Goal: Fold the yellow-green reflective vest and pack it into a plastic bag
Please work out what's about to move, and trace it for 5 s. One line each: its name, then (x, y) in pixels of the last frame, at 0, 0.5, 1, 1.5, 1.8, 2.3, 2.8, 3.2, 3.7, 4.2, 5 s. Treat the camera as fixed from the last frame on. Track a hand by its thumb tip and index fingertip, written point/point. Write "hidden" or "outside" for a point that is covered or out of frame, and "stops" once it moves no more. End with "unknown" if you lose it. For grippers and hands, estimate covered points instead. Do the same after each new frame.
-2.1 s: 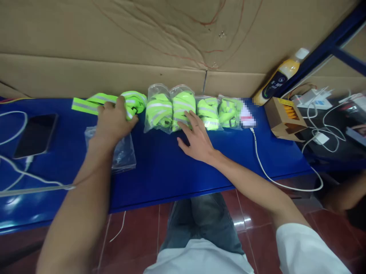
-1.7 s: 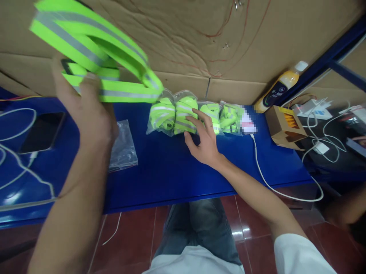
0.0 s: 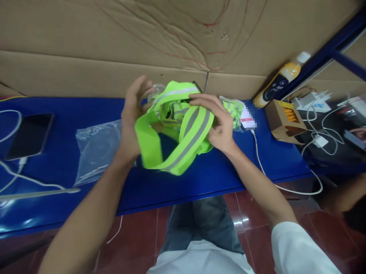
yellow-green reflective strap vest: (174, 126) (171, 131) (171, 139) (182, 131) (175, 139) (176, 144) (179, 145) (179, 148) (177, 151) (178, 151) (182, 140)
left hand: (173, 123)/(148, 78) (171, 115)/(160, 89) (181, 121)/(163, 106) (174, 117)/(175, 113) (171, 113)/(162, 102) (176, 123)/(168, 102) (184, 129)/(178, 94) (174, 123)/(177, 97) (172, 122)/(173, 106) (173, 124)/(172, 113) (166, 113)/(159, 103)
right hand: (197, 117)/(186, 106) (187, 126)/(168, 118) (179, 131)/(180, 101) (201, 113)/(191, 100) (185, 128)/(182, 115) (185, 119)/(185, 107) (198, 113)/(187, 97) (191, 113)/(185, 103) (186, 120)/(180, 111) (187, 119)/(180, 112) (207, 102)/(205, 96)

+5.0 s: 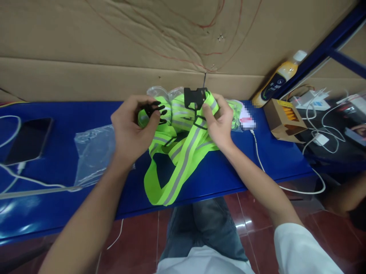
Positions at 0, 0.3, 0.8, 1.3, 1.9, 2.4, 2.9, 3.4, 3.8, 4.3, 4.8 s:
yellow-green reflective strap vest: (180, 141) (178, 140) (178, 144) (177, 147) (174, 150) (177, 150) (174, 145) (178, 145) (177, 149) (174, 149) (175, 143)
left hand: (163, 113)/(156, 103) (159, 108)/(147, 106) (171, 117)/(161, 111) (172, 117)/(163, 113) (142, 104)/(170, 104) (177, 121)/(176, 119) (174, 114)/(172, 110) (177, 116)/(172, 113) unknown
right hand: (204, 102)/(202, 96) (201, 104)/(199, 97) (195, 108)/(192, 93) (192, 113)/(187, 99) (185, 120)/(176, 108) (188, 116)/(181, 105) (181, 117)/(181, 99) (188, 117)/(191, 109) (190, 121)/(179, 115) (181, 133)/(178, 106) (196, 124)/(172, 116)

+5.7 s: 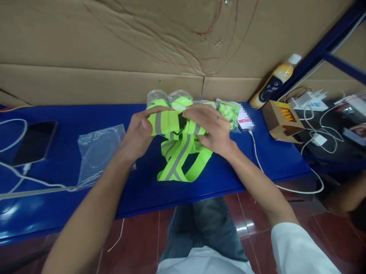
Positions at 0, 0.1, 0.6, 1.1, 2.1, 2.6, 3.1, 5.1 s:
yellow-green reflective strap vest: (181, 139) (185, 142) (184, 134) (185, 131) (175, 125) (180, 131) (180, 113) (168, 126)
left hand: (155, 119)/(171, 114) (174, 124)/(171, 112) (176, 133)/(166, 109) (182, 127)/(168, 104) (178, 124)/(169, 111) (180, 138)/(176, 118) (168, 114)/(186, 116) (170, 124)/(166, 115)
right hand: (198, 125)/(180, 116) (195, 127)/(176, 123) (178, 146)/(175, 103) (180, 126)/(182, 111) (183, 134)/(171, 117) (185, 139)/(180, 116) (186, 119)/(188, 98) (187, 135)/(169, 116)

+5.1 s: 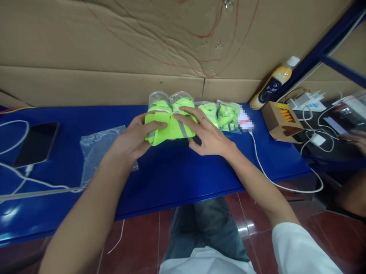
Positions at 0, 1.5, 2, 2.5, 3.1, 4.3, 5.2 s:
yellow-green reflective strap vest: (170, 127) (186, 124) (184, 126) (182, 127) (181, 126) (181, 130) (182, 126)
clear plastic bag: (102, 153) (102, 153) (104, 147) (153, 132) (140, 144) (126, 135) (130, 128)
left hand: (173, 125)/(168, 116) (171, 121)/(170, 117) (125, 166)/(126, 164) (162, 119)/(152, 125) (172, 133)/(165, 135) (163, 130)/(160, 138) (163, 129)/(157, 137)
right hand: (190, 136)/(172, 117) (189, 127)/(190, 115) (185, 128)/(186, 116) (185, 129)/(183, 113) (184, 128)/(182, 111) (176, 139)/(185, 120) (177, 129)/(193, 116)

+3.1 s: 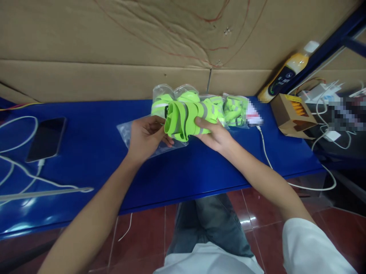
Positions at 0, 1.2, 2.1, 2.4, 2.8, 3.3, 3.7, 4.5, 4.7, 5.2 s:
yellow-green reflective strap vest: (188, 119) (187, 125) (188, 120) (181, 129) (186, 122) (190, 119) (185, 124) (175, 140) stops
clear plastic bag: (146, 139) (131, 129) (135, 122) (136, 109) (134, 112) (132, 126) (137, 129) (147, 136) (147, 135) (153, 137)
left hand: (178, 128)/(171, 130) (168, 125)/(165, 133) (169, 123)/(163, 132) (155, 118)/(155, 130) (162, 122)/(161, 134) (171, 129)/(166, 134) (171, 133)/(168, 139) (166, 141)/(167, 121) (171, 143)/(172, 120) (170, 144)/(171, 120)
right hand: (191, 122)/(187, 104) (182, 134)/(191, 114) (183, 123)/(199, 110) (181, 135)/(190, 116) (181, 126)/(198, 110) (184, 123)/(201, 112) (187, 131)/(189, 116) (184, 146)/(179, 139) (185, 143)/(179, 139) (187, 146)/(181, 151)

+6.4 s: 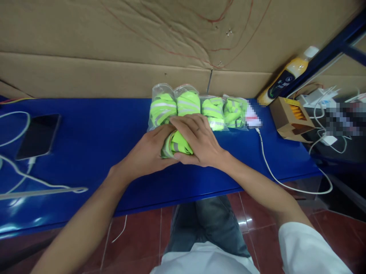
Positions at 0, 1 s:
yellow-green reflective strap vest: (176, 144) (171, 157)
left hand: (183, 153)/(181, 133) (184, 138)/(181, 130)
right hand: (173, 155)/(169, 122) (168, 153)/(166, 136)

